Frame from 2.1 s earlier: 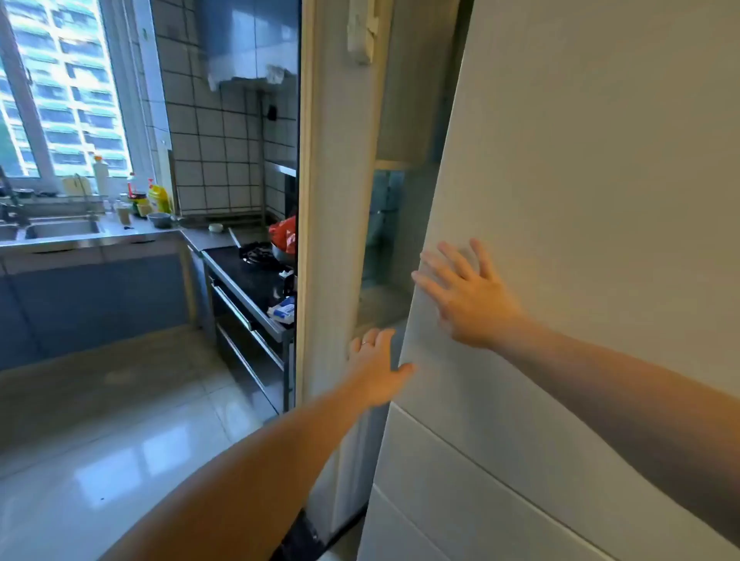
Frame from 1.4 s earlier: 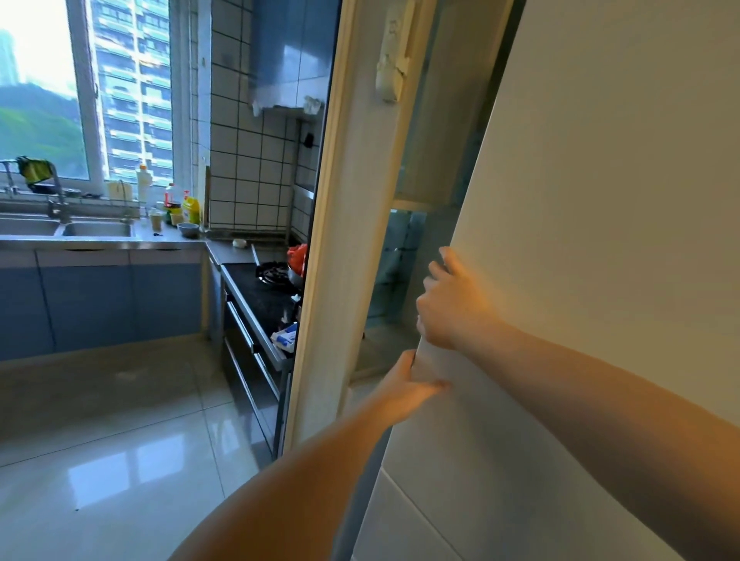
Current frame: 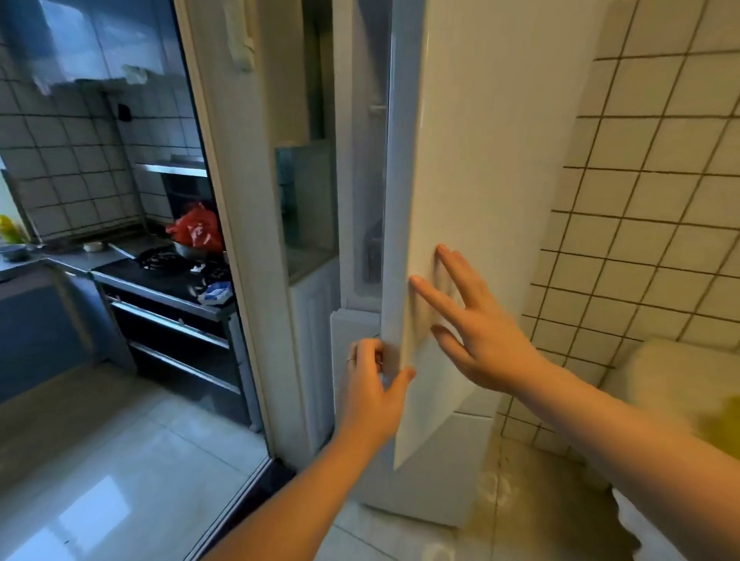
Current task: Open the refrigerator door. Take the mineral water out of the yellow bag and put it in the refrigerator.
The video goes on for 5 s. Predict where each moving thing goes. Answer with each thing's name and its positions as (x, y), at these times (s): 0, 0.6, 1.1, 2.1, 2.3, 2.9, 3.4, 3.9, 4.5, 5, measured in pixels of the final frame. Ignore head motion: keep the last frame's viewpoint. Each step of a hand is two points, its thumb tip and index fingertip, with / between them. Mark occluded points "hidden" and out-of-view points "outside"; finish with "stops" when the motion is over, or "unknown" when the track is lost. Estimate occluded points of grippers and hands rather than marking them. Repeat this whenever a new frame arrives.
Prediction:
white upper refrigerator door: (486, 197) (611, 247) outside outside stops
yellow plastic bag: (724, 426) (724, 426) (724, 426) (724, 426) (724, 426) (724, 426) (724, 426) outside outside outside
left hand: (413, 369)/(391, 357) (638, 493)/(609, 435) outside outside outside outside outside outside outside outside
right hand: (436, 324)/(418, 274) (684, 434)/(652, 364) outside outside outside outside outside outside outside outside

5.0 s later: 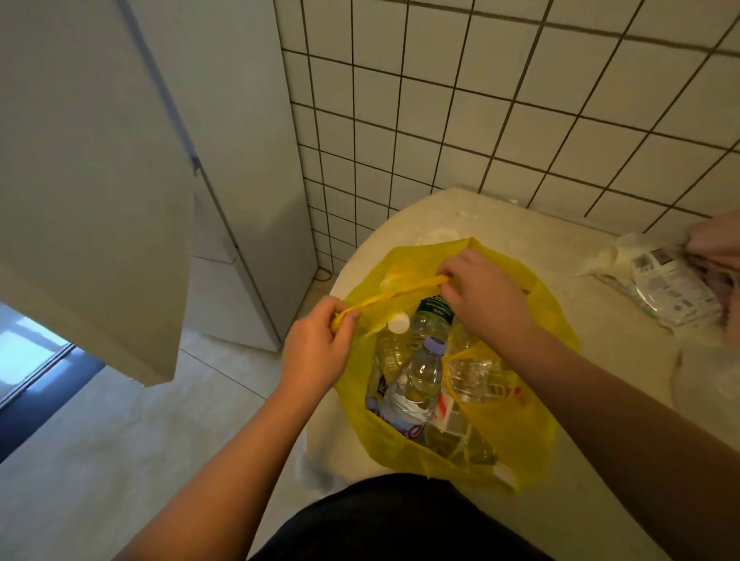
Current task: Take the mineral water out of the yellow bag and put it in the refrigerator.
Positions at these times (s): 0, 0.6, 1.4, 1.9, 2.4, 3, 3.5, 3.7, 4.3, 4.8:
yellow plastic bag: (457, 364) (451, 360) (444, 356) (454, 362) stops
clear water bottle with white cap and red-white label: (392, 355) (392, 355) (392, 355) (392, 355) (396, 347) (392, 310) (400, 325) (409, 383) outside outside
blue-capped Ganten water bottle: (413, 391) (413, 391) (413, 391) (413, 391) (414, 390) (424, 352) (513, 358) (530, 399) outside outside
left hand: (356, 309)/(352, 317) (386, 323)/(369, 282) (376, 331)/(396, 284) (394, 333)/(419, 299) (400, 323)/(419, 299) (418, 288)/(422, 262) (400, 269)/(405, 257) (400, 313)/(400, 295) (288, 550)/(288, 506) outside
right hand: (442, 279)/(440, 273) (411, 278)/(406, 251) (438, 338)/(426, 313) (418, 373)/(424, 333) (407, 349)/(434, 349) (433, 306)/(461, 314) (560, 276)/(568, 299) (574, 313)/(582, 335) (428, 478)/(451, 475) outside

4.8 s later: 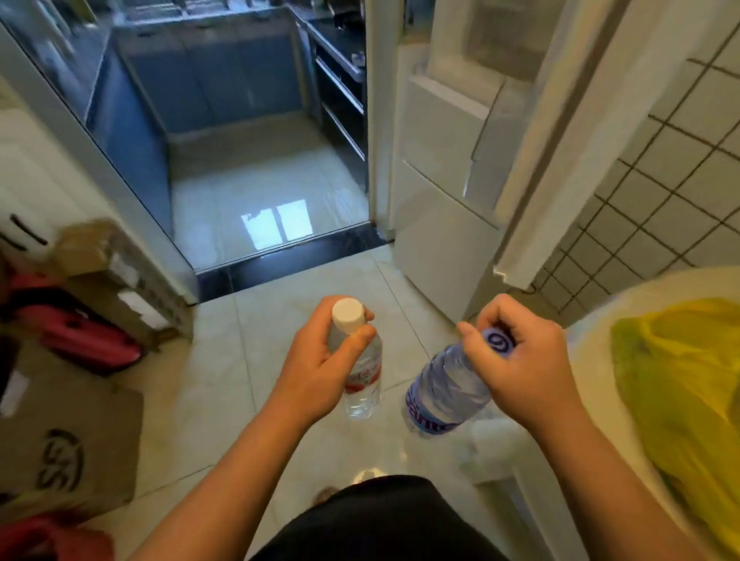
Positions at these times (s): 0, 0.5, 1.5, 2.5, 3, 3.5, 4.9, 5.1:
clear water bottle with white cap and red-white label: (360, 368) (208, 249) (321, 57) outside outside outside outside outside
blue-capped Ganten water bottle: (451, 387) (261, 248) (347, 60) outside outside outside outside outside
left hand: (368, 326)/(370, 314) (219, 224)/(225, 220) (338, 53)/(340, 55) outside outside outside outside outside
right hand: (464, 326)/(488, 345) (268, 211)/(291, 222) (358, 46)/(368, 56) outside outside outside outside outside

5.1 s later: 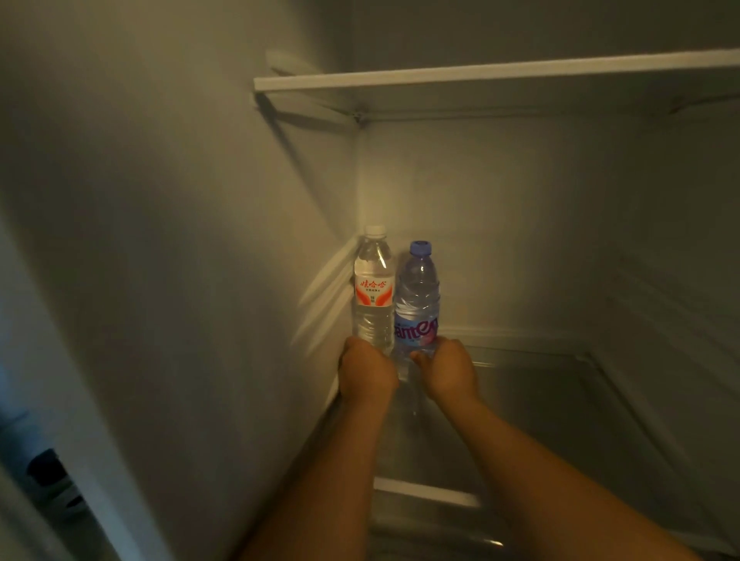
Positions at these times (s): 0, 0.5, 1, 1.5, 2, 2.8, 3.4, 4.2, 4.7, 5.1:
left hand: (388, 358)/(368, 349) (400, 375)/(401, 359) outside/(387, 489) outside unknown
right hand: (412, 352)/(422, 349) (429, 365)/(442, 346) (453, 551)/(485, 469) outside unknown

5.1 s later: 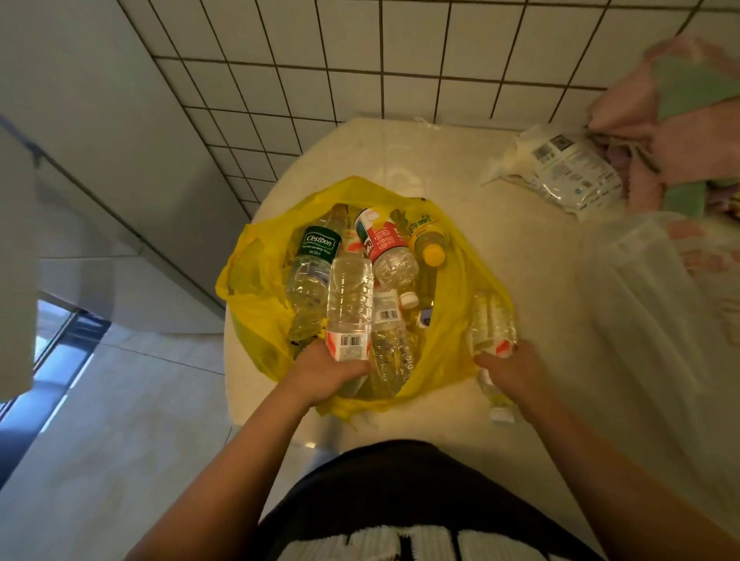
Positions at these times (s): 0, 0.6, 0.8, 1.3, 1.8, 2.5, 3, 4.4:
clear water bottle with white cap and red-white label: (349, 318) (330, 277) (322, 267) (358, 316) (285, 367) outside outside outside
clear water bottle with white cap and red-white label: (495, 347) (486, 327) (482, 315) (483, 279) (402, 346) outside outside outside
left hand: (378, 366)/(363, 343) (345, 320)/(302, 288) (322, 304)/(285, 273) (368, 277)/(338, 263) (273, 329)/(263, 302) outside outside outside
right hand: (471, 355)/(491, 349) (471, 344)/(475, 327) (475, 357)/(477, 315) (500, 327)/(519, 268) (429, 318)/(441, 257) outside outside outside

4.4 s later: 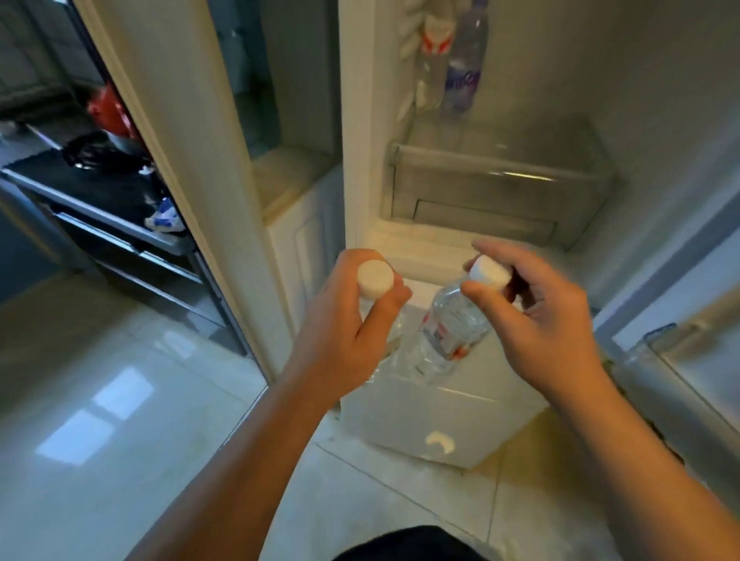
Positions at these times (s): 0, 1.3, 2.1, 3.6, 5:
clear water bottle with white cap and red-white label: (379, 324) (498, 65) (507, 50) (517, 27) (536, 74)
clear water bottle with white cap and red-white label: (453, 326) (544, 62) (545, 53) (546, 31) (572, 77)
left hand: (402, 284)/(392, 270) outside/(524, 3) (487, 120)/(485, 98) (483, 110)/(477, 118) (418, 390)/(395, 332)
right hand: (465, 283)/(474, 242) (555, 3)/(562, 2) (509, 130)/(523, 103) (494, 122)/(498, 113) (465, 396)/(486, 344)

